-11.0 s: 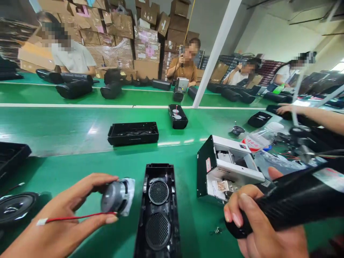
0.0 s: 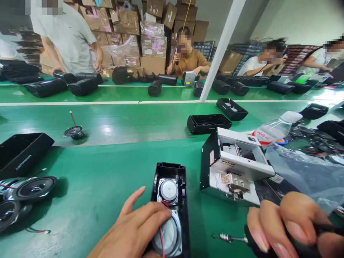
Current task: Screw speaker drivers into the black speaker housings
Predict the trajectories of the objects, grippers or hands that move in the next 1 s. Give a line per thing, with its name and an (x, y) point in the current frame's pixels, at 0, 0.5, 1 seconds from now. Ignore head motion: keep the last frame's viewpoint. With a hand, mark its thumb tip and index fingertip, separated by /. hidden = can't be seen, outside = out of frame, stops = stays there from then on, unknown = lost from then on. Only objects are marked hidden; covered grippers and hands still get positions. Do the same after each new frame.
black electric screwdriver: (293, 240) (240, 216) (234, 204)
silver speaker driver with red wire: (167, 234) (171, 243) (169, 236)
left hand: (164, 241)/(175, 223) (163, 234)/(174, 227) (167, 226)/(174, 220)
right hand: (301, 219)/(307, 220) (223, 230)/(234, 199) (220, 193)/(240, 174)

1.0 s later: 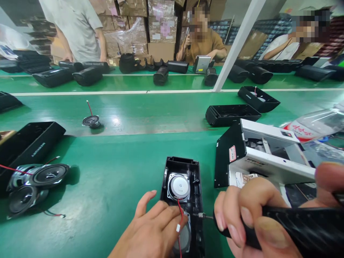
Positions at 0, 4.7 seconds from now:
black speaker housing: (182, 208) (165, 202)
silver speaker driver with red wire: (181, 235) (173, 214)
left hand: (178, 225)/(186, 219) (173, 177)/(172, 186)

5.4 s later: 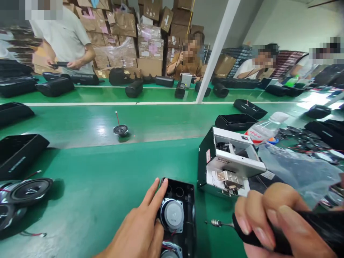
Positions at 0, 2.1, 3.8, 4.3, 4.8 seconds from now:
black electric screwdriver: (301, 231) outside (235, 190) (239, 184) outside
black speaker housing: (176, 226) (179, 212) (175, 211) (173, 215) (173, 208)
left hand: (152, 220)/(163, 179) (229, 166)/(233, 163) (168, 213)/(174, 189) (157, 207)/(162, 175) (157, 200)/(158, 172)
right hand: (267, 195)/(335, 163) (300, 178)/(306, 194) (199, 182)/(219, 165) (184, 186)/(197, 168) (290, 174)/outside

